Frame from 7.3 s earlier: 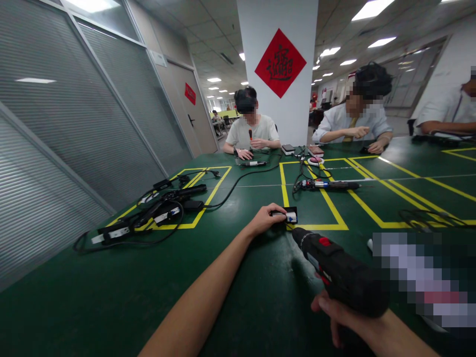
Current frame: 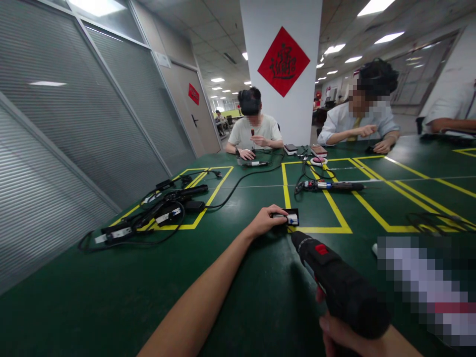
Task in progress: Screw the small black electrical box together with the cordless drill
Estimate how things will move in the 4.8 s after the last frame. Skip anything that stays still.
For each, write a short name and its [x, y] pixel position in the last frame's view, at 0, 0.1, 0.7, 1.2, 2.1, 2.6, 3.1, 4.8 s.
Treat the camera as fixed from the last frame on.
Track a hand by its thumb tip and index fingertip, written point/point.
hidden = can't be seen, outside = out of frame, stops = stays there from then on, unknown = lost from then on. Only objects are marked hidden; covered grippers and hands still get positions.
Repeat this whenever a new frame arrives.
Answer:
right hand: [291, 318]/[283, 312] [289, 319]/[284, 311] [291, 322]/[310, 356] [293, 321]/[286, 309] [292, 319]/outside [290, 323]/[289, 316] [291, 320]/outside unknown

